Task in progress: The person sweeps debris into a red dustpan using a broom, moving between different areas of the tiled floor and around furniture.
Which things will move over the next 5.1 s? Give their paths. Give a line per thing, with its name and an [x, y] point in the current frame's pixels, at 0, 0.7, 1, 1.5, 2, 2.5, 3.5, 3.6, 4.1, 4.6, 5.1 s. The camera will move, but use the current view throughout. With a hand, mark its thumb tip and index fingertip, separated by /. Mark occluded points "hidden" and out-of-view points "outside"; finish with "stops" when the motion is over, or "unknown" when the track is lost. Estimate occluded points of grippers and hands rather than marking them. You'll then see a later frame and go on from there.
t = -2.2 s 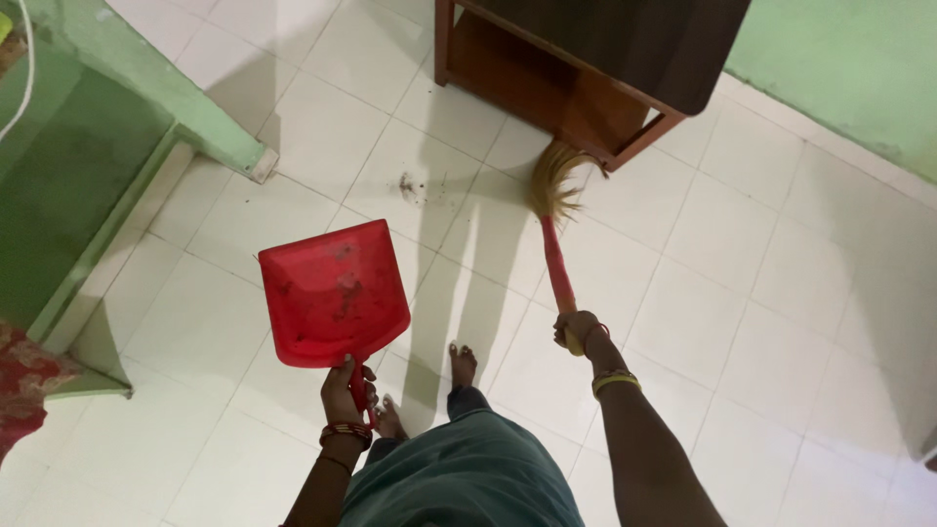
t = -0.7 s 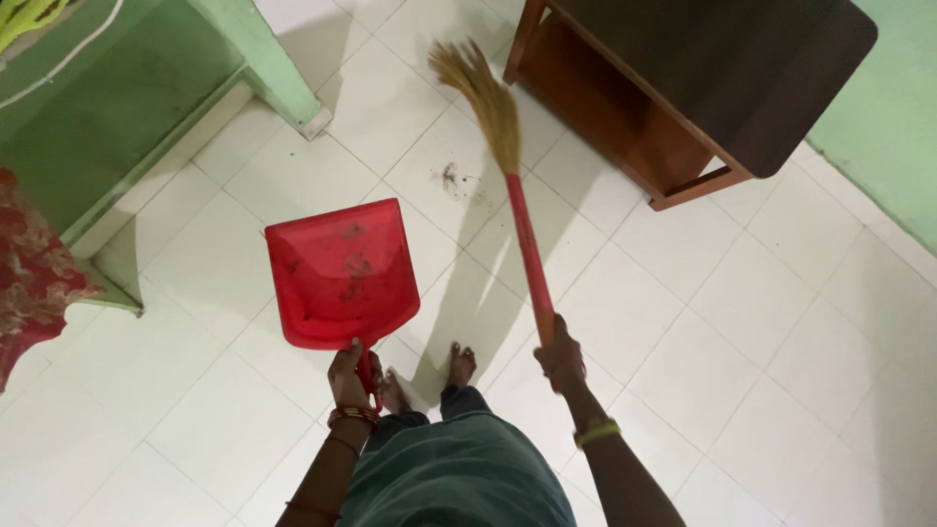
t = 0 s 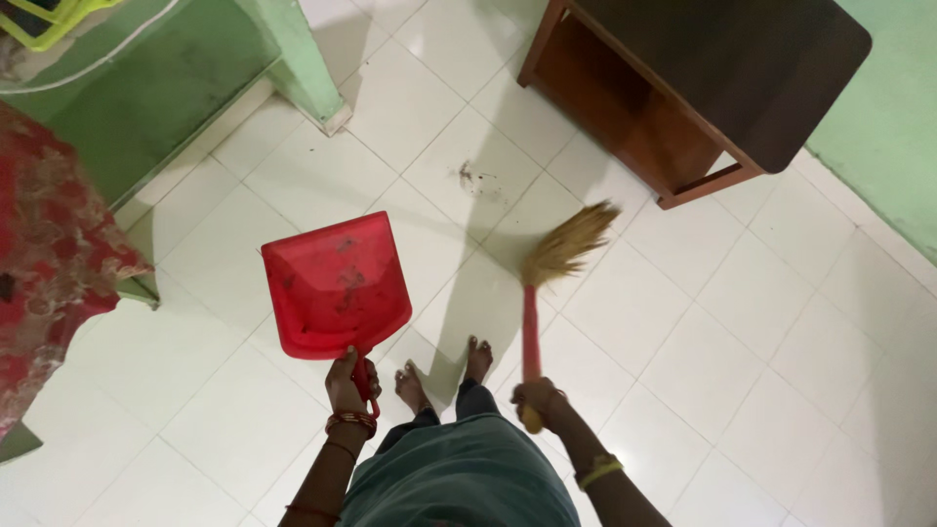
red plastic dustpan: [338, 288] [317, 296] [323, 299] [305, 298] [357, 237] [393, 189] [401, 100] [404, 88] [409, 32] outside outside
grass broom with red handle: [530, 305] [483, 220] [479, 268] [421, 236] [516, 188] [507, 188] [496, 84] [504, 66] [525, 43] outside outside
left hand: [349, 347]/[363, 356] [330, 352]/[345, 360] [333, 354]/[350, 359] [321, 352]/[340, 355] [367, 288]/[383, 295] [403, 238]/[417, 247] [404, 147]/[419, 157] [405, 136]/[416, 149] [414, 81]/[425, 96] [448, 40]/[459, 54] [457, 25]/[471, 39]
right hand: [515, 389]/[515, 397] [484, 313]/[488, 315] [483, 357]/[484, 366] [429, 303]/[429, 307] [547, 300]/[546, 289] [533, 285]/[535, 290] [507, 177]/[510, 175] [507, 167]/[511, 160] [507, 116]/[514, 121] [524, 17]/[525, 20] outside

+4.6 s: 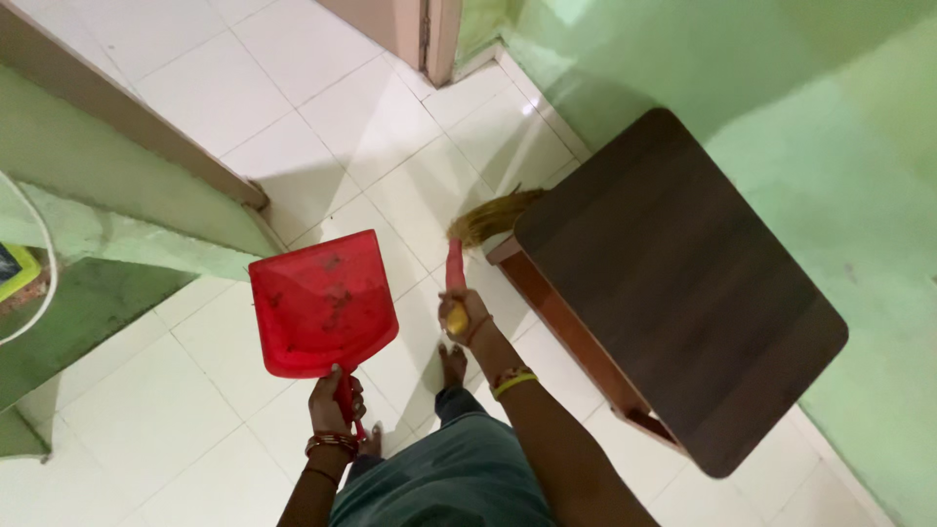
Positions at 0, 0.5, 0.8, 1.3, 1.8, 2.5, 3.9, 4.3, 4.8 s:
red plastic dustpan: [324, 307] [326, 300] [314, 312] [296, 356] [289, 391] [278, 504] outside outside outside
grass broom with red handle: [455, 255] [490, 198] [495, 199] [506, 194] [496, 220] [486, 295] [454, 344] [455, 265] [458, 281]
left hand: [333, 365]/[348, 373] [344, 354]/[362, 359] [336, 366]/[353, 373] [328, 407]/[351, 406] [324, 440]/[344, 448] outside outside outside outside
right hand: [445, 293]/[446, 296] [497, 221]/[503, 225] [489, 245]/[496, 246] [514, 254]/[516, 256] [527, 290]/[531, 284] [519, 393]/[523, 372] [511, 421]/[519, 426] [518, 328]/[533, 343] [527, 325]/[546, 334]

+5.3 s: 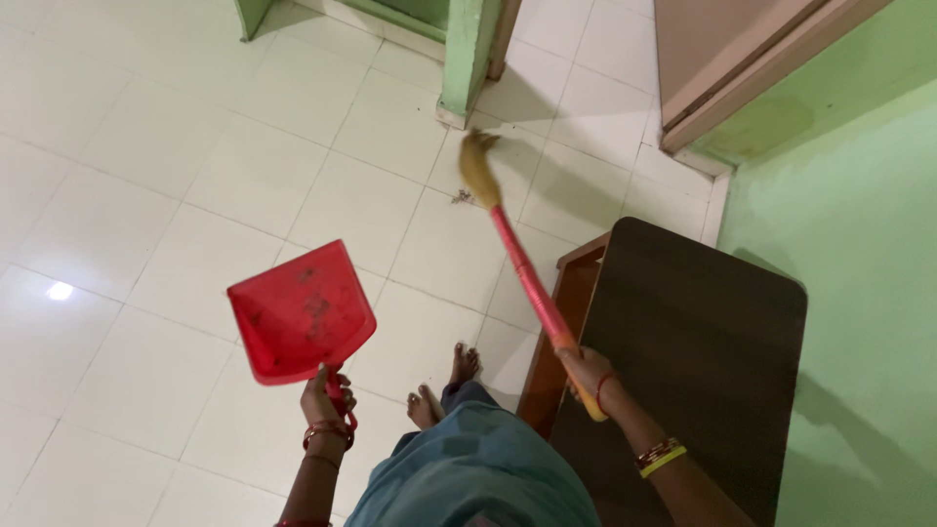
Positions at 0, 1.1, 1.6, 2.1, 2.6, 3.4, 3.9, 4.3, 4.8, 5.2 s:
red plastic dustpan: [302, 316] [323, 315] [344, 296] [362, 279] [380, 237] [395, 197] [396, 190] [391, 166] [415, 125] [433, 130]
grass broom with red handle: [520, 261] [537, 263] [532, 203] [552, 204] [538, 183] [549, 243] [503, 231] [502, 189] [525, 126] [574, 112]
left hand: [321, 364]/[337, 368] [341, 365]/[358, 369] [361, 350]/[377, 353] [377, 333]/[387, 347] [388, 291]/[401, 302] [378, 245]/[385, 262] [379, 236]/[385, 253] [377, 216]/[385, 233] [404, 178]/[411, 198] [420, 179]/[426, 198]
right hand: [560, 348]/[563, 361] [573, 338]/[583, 353] [557, 287]/[571, 304] [559, 269]/[560, 287] [557, 254]/[563, 272] [491, 313]/[490, 328] [456, 298]/[461, 304] [455, 251]/[465, 255] [490, 170]/[494, 175] [555, 188]/[559, 196]

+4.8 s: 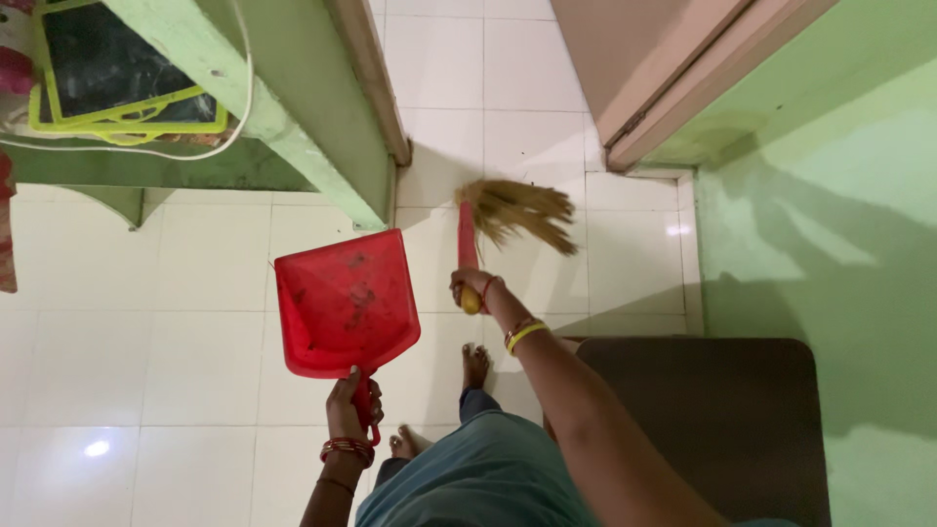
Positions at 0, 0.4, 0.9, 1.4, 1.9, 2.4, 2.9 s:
red plastic dustpan: [347, 306] [367, 299] [391, 289] [380, 305] [381, 273] [390, 268] [384, 294]
grass broom with red handle: [467, 224] [510, 195] [579, 269] [535, 210] [540, 208] [470, 280] [495, 303]
left hand: [353, 366]/[367, 380] [370, 356]/[383, 368] [387, 345]/[398, 363] [378, 359]/[390, 376] [375, 324]/[388, 336] [381, 318]/[395, 330] [382, 343]/[395, 356]
right hand: [447, 278]/[453, 282] [517, 275]/[523, 282] [571, 375]/[570, 367] [552, 307]/[558, 316] [593, 331]/[611, 325] [528, 351]/[553, 341] [573, 393]/[578, 384]

